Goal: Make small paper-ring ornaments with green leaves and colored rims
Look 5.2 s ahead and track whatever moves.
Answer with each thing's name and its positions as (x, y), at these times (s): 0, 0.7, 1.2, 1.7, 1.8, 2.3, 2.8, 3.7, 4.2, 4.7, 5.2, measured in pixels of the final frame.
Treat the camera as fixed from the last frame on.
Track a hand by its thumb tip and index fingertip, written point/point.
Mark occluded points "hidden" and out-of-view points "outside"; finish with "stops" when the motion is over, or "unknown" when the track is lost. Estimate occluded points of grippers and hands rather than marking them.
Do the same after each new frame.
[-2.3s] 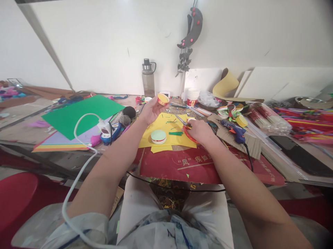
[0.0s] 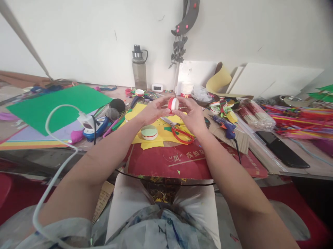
red paper ring with yellow disc: (171, 104) (170, 105) (170, 107) (167, 99) (167, 100) (170, 105) (166, 101) (167, 100) (161, 99) (152, 93) (153, 93)
scissors with red and yellow handles: (175, 129) (175, 129) (175, 129) (175, 129) (175, 129) (175, 129) (175, 129) (175, 129) (174, 127) (174, 119) (177, 105)
white paper cup base ring: (175, 104) (174, 105) (171, 104) (170, 100) (171, 100) (177, 105) (184, 117) hidden hidden hidden hidden
left hand: (171, 111)/(176, 98) (169, 105)/(175, 100) (166, 97)/(175, 104) (165, 99)/(172, 91) (166, 104)/(171, 91) (169, 109)/(174, 100) (166, 101)/(169, 96) (166, 94)/(169, 97) (156, 89)/(167, 91) (147, 85)/(154, 81) (148, 89)/(155, 81)
right hand: (171, 110)/(173, 98) (172, 109)/(175, 96) (180, 104)/(178, 98) (180, 104)/(179, 96) (175, 108)/(178, 94) (175, 108)/(178, 98) (181, 118)/(182, 114) (177, 106)/(176, 107) (180, 121)/(182, 121) (179, 127)/(178, 118) (169, 113)/(176, 118)

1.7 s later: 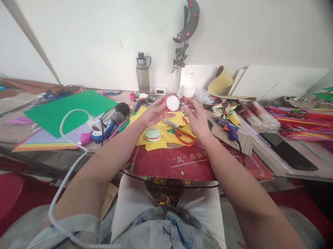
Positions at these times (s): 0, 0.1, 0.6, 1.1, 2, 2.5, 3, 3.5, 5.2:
red paper ring with yellow disc: (170, 102) (170, 103) (173, 108) (169, 104) (170, 103) (164, 102) (155, 97) (156, 97) (157, 92)
scissors with red and yellow handles: (178, 130) (178, 130) (178, 130) (178, 130) (178, 130) (178, 128) (177, 121) (180, 108) hidden
white paper cup base ring: (173, 103) (174, 103) (180, 107) (187, 119) hidden hidden hidden hidden hidden
left hand: (168, 102)/(174, 95) (169, 107)/(174, 94) (172, 112)/(177, 102) (169, 104)/(172, 99) (169, 97)/(172, 100) (159, 93)/(169, 95) (151, 90)/(157, 85) (152, 93)/(158, 86) (153, 88)/(154, 81)
right hand: (183, 107)/(182, 99) (177, 111)/(180, 97) (178, 111)/(181, 101) (184, 120)/(185, 116) (180, 109)/(179, 110) (183, 123)/(185, 123) (182, 129)/(181, 120) (172, 116)/(179, 121) unknown

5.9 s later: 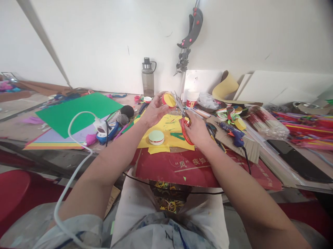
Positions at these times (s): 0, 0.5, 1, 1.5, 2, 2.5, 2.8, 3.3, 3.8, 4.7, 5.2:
red paper ring with yellow disc: (168, 100) (168, 101) (166, 99) (167, 103) (164, 103) (161, 103) (164, 107) (162, 106) (167, 101) (152, 98) (144, 94)
scissors with red and yellow handles: (183, 116) (183, 116) (183, 116) (183, 116) (183, 116) (182, 116) (183, 116) (182, 118) (192, 112) (209, 110) (199, 112)
left hand: (169, 106)/(168, 93) (169, 105)/(168, 93) (163, 100)/(166, 97) (163, 101)/(166, 100) (160, 97)/(166, 98) (156, 93)/(165, 97) (160, 98)/(169, 101) (155, 93)/(169, 101) (163, 100)/(167, 90) (146, 88)/(153, 89) (139, 89)/(144, 86)
right hand: (184, 122)/(182, 112) (185, 122)/(182, 112) (184, 121)/(182, 114) (184, 122)/(184, 113) (185, 121)/(182, 116) (184, 122)/(182, 116) (184, 122)/(182, 114) (185, 122)/(181, 117) (184, 114)/(184, 115) (209, 102)/(199, 109) (192, 109)/(188, 115)

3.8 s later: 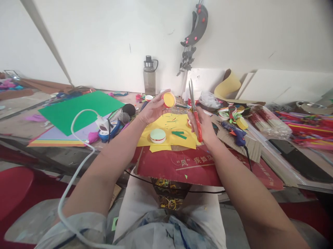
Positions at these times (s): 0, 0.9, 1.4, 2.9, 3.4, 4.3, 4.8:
red paper ring with yellow disc: (169, 100) (154, 96) (145, 92) (147, 94) (149, 94) (154, 95) (164, 101)
scissors with red and yellow handles: (194, 111) (211, 109) (201, 112) (190, 116) (188, 116) (188, 113) (187, 116)
left hand: (165, 98)/(169, 88) (148, 87)/(155, 87) (140, 87)/(146, 84) (137, 81)/(153, 85) (140, 81)/(157, 86) (149, 88)/(156, 86) (160, 94)/(168, 91)
right hand: (186, 113)/(186, 114) (212, 101)/(201, 107) (194, 108)/(190, 113) (181, 116)/(183, 120) (179, 118)/(181, 120) (182, 115)/(182, 111) (178, 119)/(182, 118)

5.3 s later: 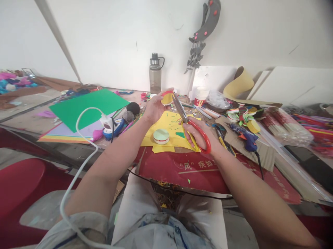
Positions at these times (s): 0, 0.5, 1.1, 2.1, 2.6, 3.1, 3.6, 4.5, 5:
red paper ring with yellow disc: (167, 98) (166, 94) (167, 96) (164, 91) (168, 98) (172, 102) (171, 101) (172, 98) (173, 98)
scissors with red and yellow handles: (186, 121) (189, 119) (187, 121) (190, 118) (186, 118) (187, 118) (188, 117) (190, 116) (191, 116)
left hand: (163, 92)/(171, 87) (160, 85)/(167, 85) (158, 84)/(170, 88) (164, 90)/(162, 84) (180, 109)/(164, 91) (184, 114)/(169, 92) (183, 113)/(168, 93) (180, 108)/(174, 92) (178, 105)/(176, 93)
right hand: (176, 123)/(187, 130) (181, 120)/(188, 127) (178, 121)/(187, 129) (183, 119)/(185, 119) (183, 123)/(185, 116) (186, 124)/(187, 116) (190, 124)/(188, 116) (190, 121)/(191, 113) (191, 121)/(191, 114)

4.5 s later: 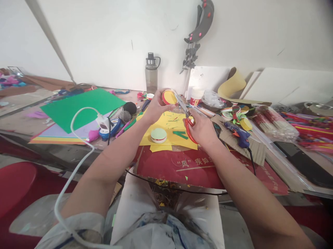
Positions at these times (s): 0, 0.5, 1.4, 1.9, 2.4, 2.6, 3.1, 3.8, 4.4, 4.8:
red paper ring with yellow disc: (169, 98) (169, 98) (165, 96) (160, 93) (164, 95) (164, 96) (166, 98) (166, 98) (164, 100) (165, 101)
scissors with red and yellow handles: (187, 115) (188, 116) (189, 114) (190, 113) (184, 118) (186, 116) (186, 117) (184, 118) stops
left hand: (176, 108)/(171, 92) (175, 104)/(173, 93) (161, 85)/(174, 91) (151, 81)/(167, 86) (161, 91)/(167, 85) (161, 90)/(167, 85) (162, 97)/(168, 87) (162, 87)/(170, 88) (156, 85)/(170, 90) (160, 87)/(173, 94)

